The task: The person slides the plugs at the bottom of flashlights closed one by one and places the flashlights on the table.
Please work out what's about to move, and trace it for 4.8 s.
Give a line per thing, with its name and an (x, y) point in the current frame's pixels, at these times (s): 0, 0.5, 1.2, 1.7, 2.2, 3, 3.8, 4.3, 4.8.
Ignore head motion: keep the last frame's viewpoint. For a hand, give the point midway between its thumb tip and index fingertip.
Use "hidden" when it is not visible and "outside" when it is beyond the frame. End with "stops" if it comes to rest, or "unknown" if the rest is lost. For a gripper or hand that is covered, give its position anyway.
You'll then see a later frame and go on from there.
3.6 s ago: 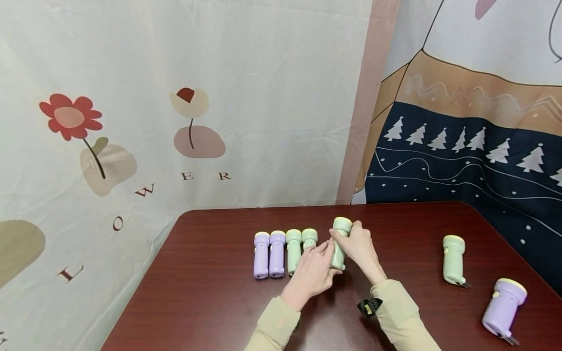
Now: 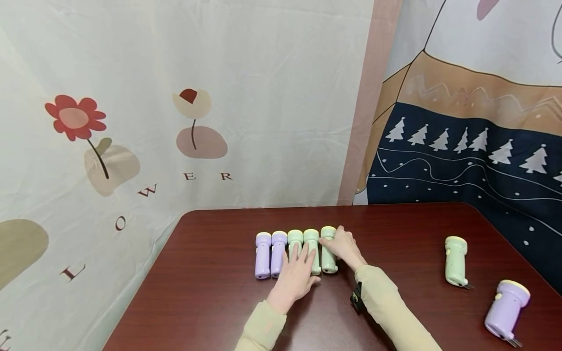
green flashlight: (456, 261) (456, 261) (456, 261) (456, 261) (456, 261) (455, 261) (452, 259) (442, 253) (421, 248)
right hand: (323, 235) (321, 238) (332, 232) (385, 219) (443, 230) (448, 253) (446, 251) (437, 244) (416, 237)

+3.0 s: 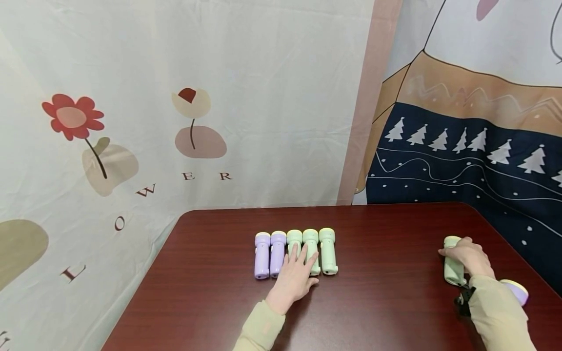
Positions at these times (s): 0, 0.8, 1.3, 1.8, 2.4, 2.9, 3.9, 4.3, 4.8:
green flashlight: (454, 260) (451, 259) (441, 253) (420, 248) (396, 246) (376, 245) (354, 246) stops
right hand: (447, 252) (444, 251) (436, 243) (415, 237) (390, 235) (370, 232) (351, 233) (349, 233) (345, 234)

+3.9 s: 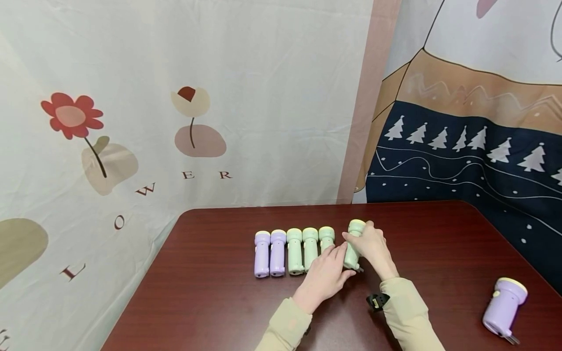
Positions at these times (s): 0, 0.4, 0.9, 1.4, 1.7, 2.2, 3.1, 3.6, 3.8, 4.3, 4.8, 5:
left hand: (343, 257) (343, 257) (339, 257) (338, 256) (336, 255) (333, 256) (334, 256) (334, 257) (333, 257) (333, 256) (335, 259) (329, 264)

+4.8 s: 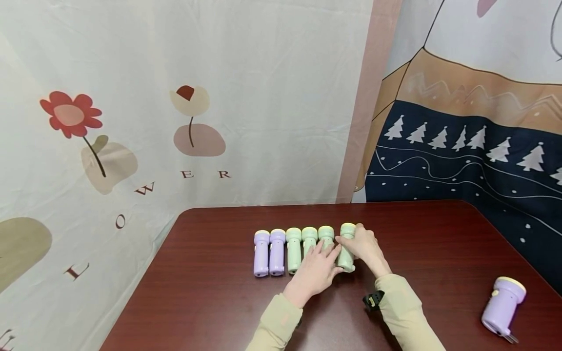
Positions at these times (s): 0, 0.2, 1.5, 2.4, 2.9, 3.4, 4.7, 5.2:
purple flashlight: (502, 306) (502, 306) (502, 306) (502, 306) (502, 306) hidden (494, 301) (478, 287)
right hand: (341, 235) (340, 234) (338, 236) (395, 236) (469, 259) unknown

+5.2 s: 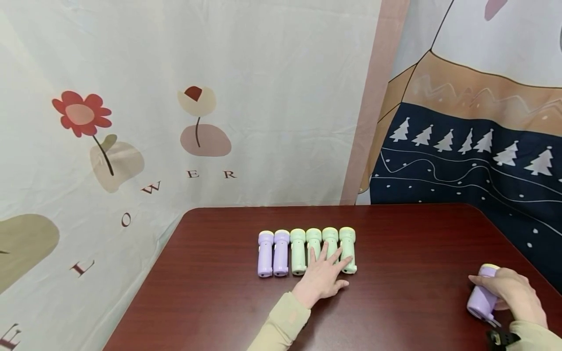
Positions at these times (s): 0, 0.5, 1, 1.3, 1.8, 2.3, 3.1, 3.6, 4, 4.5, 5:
purple flashlight: (484, 292) (462, 278) (438, 266) (424, 259) (405, 254) (386, 250) (372, 250) (369, 250) stops
right hand: (482, 288) (456, 273) (433, 257) (421, 250) (401, 244) (383, 241) (370, 240) (366, 240) (364, 239) stops

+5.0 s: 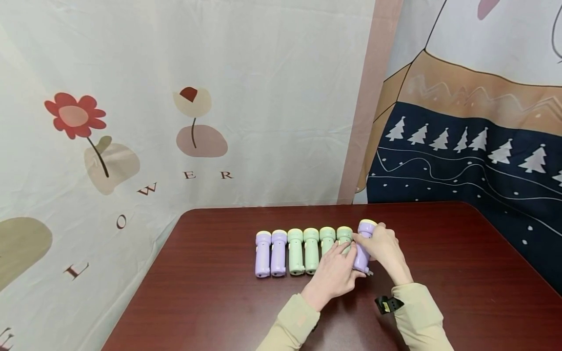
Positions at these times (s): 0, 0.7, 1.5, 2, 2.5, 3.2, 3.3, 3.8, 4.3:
left hand: (354, 259) (352, 261) (352, 260) (352, 259) (351, 264) (346, 271) unknown

